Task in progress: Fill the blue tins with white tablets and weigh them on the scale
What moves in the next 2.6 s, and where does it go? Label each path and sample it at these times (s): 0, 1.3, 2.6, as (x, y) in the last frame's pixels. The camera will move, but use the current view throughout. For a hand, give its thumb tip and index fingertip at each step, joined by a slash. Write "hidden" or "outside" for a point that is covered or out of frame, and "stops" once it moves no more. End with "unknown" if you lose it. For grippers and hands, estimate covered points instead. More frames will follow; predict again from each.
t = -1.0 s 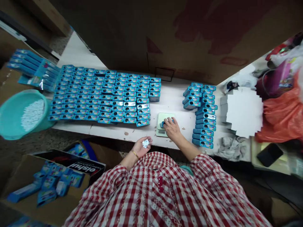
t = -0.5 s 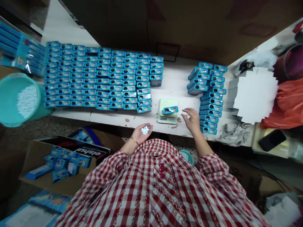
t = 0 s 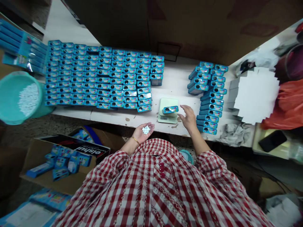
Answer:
handful of white tablets: (146, 130) (153, 127) (152, 123)
left hand: (147, 124)/(150, 123) (156, 121)/(161, 120) (153, 118)/(156, 117)
right hand: (179, 113)/(179, 106) (157, 131)/(152, 126) (170, 109)/(165, 109)

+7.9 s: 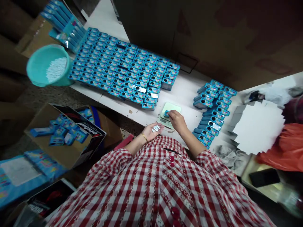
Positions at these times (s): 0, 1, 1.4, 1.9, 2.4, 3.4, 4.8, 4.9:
blue tin: (169, 114) (169, 114) (169, 114) (169, 114) (171, 114) (167, 87) stops
blue tin: (206, 103) (206, 103) (206, 103) (206, 103) (206, 103) (192, 105) (172, 113) (172, 113)
handful of white tablets: (156, 128) (147, 124) (151, 122) (152, 121) (148, 118) (150, 117) (151, 125) (152, 124)
left hand: (157, 124)/(160, 124) (150, 122)/(152, 122) (154, 119)/(158, 120) (155, 117)/(159, 118) (151, 116)/(154, 115) (153, 115)/(156, 114) (154, 120)/(156, 121) (155, 119)/(157, 120)
right hand: (169, 115)/(166, 114) (151, 126)/(149, 125) (171, 114)/(168, 112) (169, 115)/(168, 114) (174, 119)/(174, 111) (193, 107)/(191, 107) (154, 126)/(152, 124) (156, 124)/(154, 123)

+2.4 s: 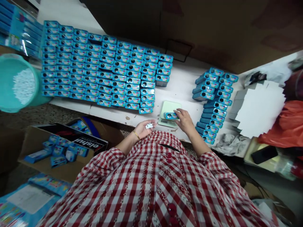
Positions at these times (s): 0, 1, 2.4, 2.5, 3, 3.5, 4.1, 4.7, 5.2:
blue tin: (171, 116) (162, 86) stops
blue tin: (206, 95) (192, 101) (173, 113) stops
handful of white tablets: (149, 126) (151, 125) (153, 132) (154, 132) (155, 126) (153, 131) (151, 125) hidden hidden
left hand: (151, 123)/(154, 121) (153, 122)/(156, 120) (155, 126)/(158, 127) (156, 124)/(159, 126) (157, 120)/(162, 120) (155, 126)/(160, 125) (154, 122)/(156, 119) (168, 115)/(173, 115) (167, 115)/(173, 112)
right hand: (176, 120)/(174, 112) (194, 104)/(192, 104) (156, 133)/(154, 131) (158, 131)/(156, 130) (170, 114)/(168, 113) (166, 139)/(164, 138) (178, 118)/(179, 109) (182, 122)/(179, 118) (186, 125)/(184, 122)

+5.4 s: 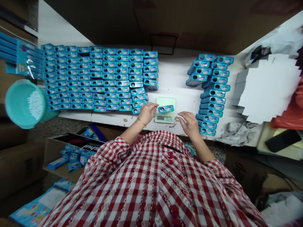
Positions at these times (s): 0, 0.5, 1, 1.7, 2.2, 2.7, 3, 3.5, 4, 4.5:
blue tin: (166, 109) (166, 109) (161, 100) (151, 89) stops
blue tin: (199, 78) (199, 78) (199, 78) (198, 77) (185, 98) (181, 110) stops
pale green digital scale: (165, 110) (165, 110) (165, 110) (172, 111) (177, 112) stops
left hand: (156, 108)/(159, 107) (146, 120)/(146, 119) (144, 123)/(145, 121) unknown
right hand: (180, 118)/(177, 114) (172, 114)/(172, 103) (163, 103)/(160, 96) (196, 82)/(194, 79) (190, 100)/(186, 101) (190, 114)/(191, 106) (191, 115)/(192, 107) (187, 113)/(188, 104) (183, 112)/(180, 109) (187, 115)/(188, 105)

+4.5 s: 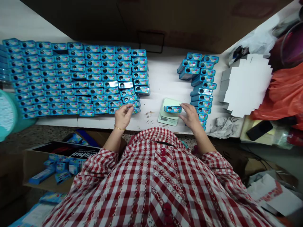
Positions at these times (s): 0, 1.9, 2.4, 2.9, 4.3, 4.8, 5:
handful of white tablets: hidden hidden hidden outside (151, 129) (153, 123) (153, 127)
left hand: (133, 108)/(133, 105) outside (1, 111)/(2, 115) outside (153, 122)/(155, 122) (152, 118)/(154, 118) (153, 122)/(155, 121)
right hand: (179, 114)/(180, 104) (114, 113)/(111, 108) unknown

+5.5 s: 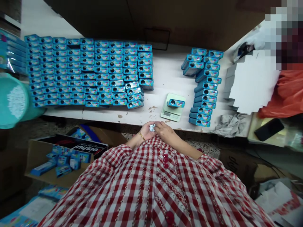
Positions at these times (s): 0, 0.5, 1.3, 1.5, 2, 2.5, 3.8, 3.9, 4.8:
blue tin: (176, 103) (176, 103) (176, 103) (176, 103) (176, 103) (176, 103) (176, 103) (175, 104) (147, 88)
blue tin: (196, 66) (196, 66) (196, 66) (196, 66) (196, 66) (196, 66) (196, 66) (196, 66) (187, 72)
handful of white tablets: (152, 127) (160, 117) (152, 128) (152, 128) (160, 117) (155, 126) (141, 125) (138, 123) (134, 122)
left hand: (156, 123)/(157, 122) (160, 113)/(163, 111) (155, 123)/(156, 122) (155, 123)/(156, 122) (160, 113)/(165, 112) (157, 121)/(162, 119) (145, 120)/(145, 119) (141, 119)/(142, 119) (135, 116)/(137, 118)
right hand: (156, 131)/(154, 130) (169, 112)/(166, 112) (156, 130)/(153, 128) (156, 130)/(153, 128) (170, 112)/(167, 112) (162, 127)/(159, 123) (179, 109)/(181, 99) (178, 107)/(179, 99) (190, 75)/(187, 77)

